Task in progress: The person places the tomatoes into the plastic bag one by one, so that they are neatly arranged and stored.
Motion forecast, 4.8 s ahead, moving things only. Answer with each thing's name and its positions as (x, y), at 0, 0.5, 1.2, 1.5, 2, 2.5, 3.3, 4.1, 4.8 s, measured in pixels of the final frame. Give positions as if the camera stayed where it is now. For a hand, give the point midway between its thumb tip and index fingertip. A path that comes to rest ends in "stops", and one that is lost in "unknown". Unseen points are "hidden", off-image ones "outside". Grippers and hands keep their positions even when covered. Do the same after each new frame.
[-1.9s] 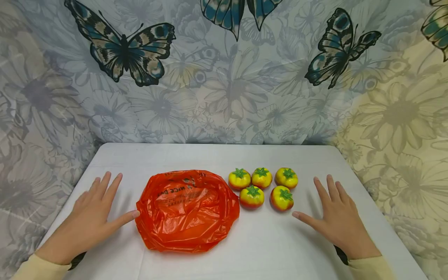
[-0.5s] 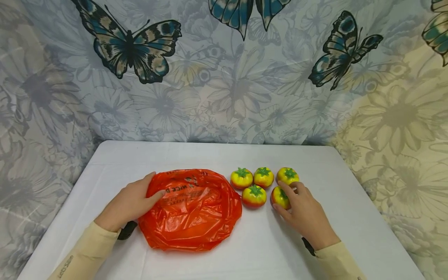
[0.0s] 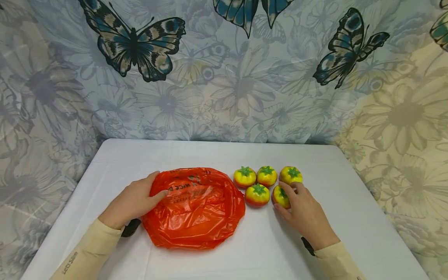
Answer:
yellow-red tomato: (283, 196) (285, 189) (234, 172) (205, 171) (179, 182) (176, 186) stops
right hand: (284, 195) (285, 188) (233, 171) (203, 172) (177, 183) (174, 188) (175, 188) (223, 177) (291, 168)

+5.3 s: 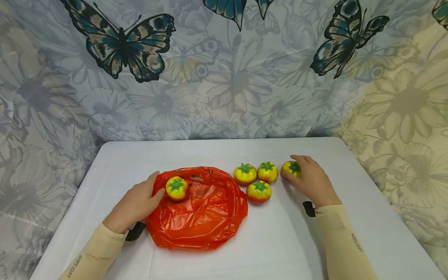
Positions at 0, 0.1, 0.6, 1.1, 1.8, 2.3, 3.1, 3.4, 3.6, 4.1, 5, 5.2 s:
yellow-red tomato: (292, 171) (292, 171) (292, 171) (292, 170) (283, 167) (247, 163) (199, 176) (197, 181) (197, 183) stops
right hand: (294, 165) (294, 166) (293, 167) (293, 166) (284, 163) (247, 160) (198, 174) (195, 179) (195, 180) (196, 182) (196, 182) (202, 178)

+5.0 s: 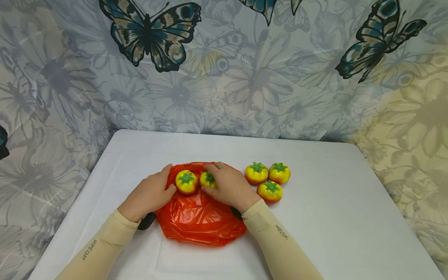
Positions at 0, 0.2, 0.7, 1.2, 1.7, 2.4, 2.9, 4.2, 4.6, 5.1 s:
yellow-red tomato: (279, 173) (279, 173) (279, 173) (279, 173) (280, 173) (282, 172) (283, 167) (255, 174) (225, 186) (198, 203)
right hand: (209, 178) (216, 174) (271, 163) (282, 165) (281, 169) (283, 169) (284, 164) (254, 173) (221, 186) (195, 204)

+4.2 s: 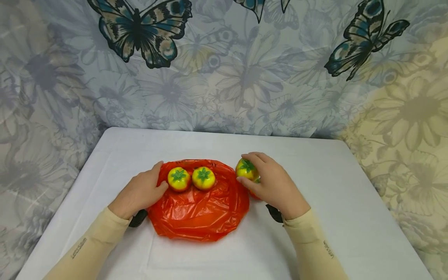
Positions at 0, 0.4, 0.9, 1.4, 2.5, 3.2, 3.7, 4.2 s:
yellow-red tomato: (247, 170) (217, 183) (190, 200) (179, 210) (175, 210) (178, 207) stops
right hand: (246, 169) (213, 183) (187, 201) (176, 210) (172, 209) (181, 207) (239, 185) (262, 183)

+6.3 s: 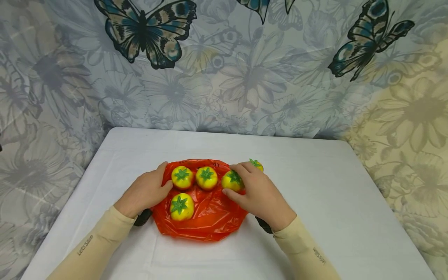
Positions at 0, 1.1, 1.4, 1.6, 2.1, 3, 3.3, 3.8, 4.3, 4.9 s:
yellow-red tomato: (233, 182) (206, 206) (205, 211) (205, 212) (205, 214) (207, 211) stops
right hand: (233, 180) (204, 208) (204, 212) (204, 215) (204, 216) (207, 208) (227, 180) (250, 162) (252, 165) (251, 166)

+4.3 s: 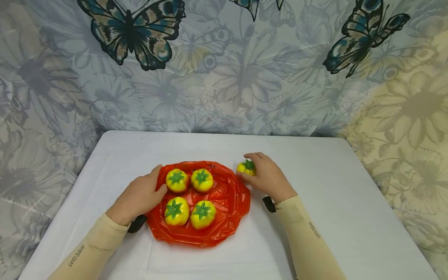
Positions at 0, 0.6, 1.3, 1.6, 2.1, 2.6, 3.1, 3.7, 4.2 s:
yellow-red tomato: (247, 170) (247, 170) (247, 170) (245, 168) (235, 172) (222, 184) (217, 191) (219, 193) (220, 193)
right hand: (248, 166) (247, 167) (247, 168) (245, 167) (235, 171) (220, 184) (215, 190) (217, 195) (219, 196)

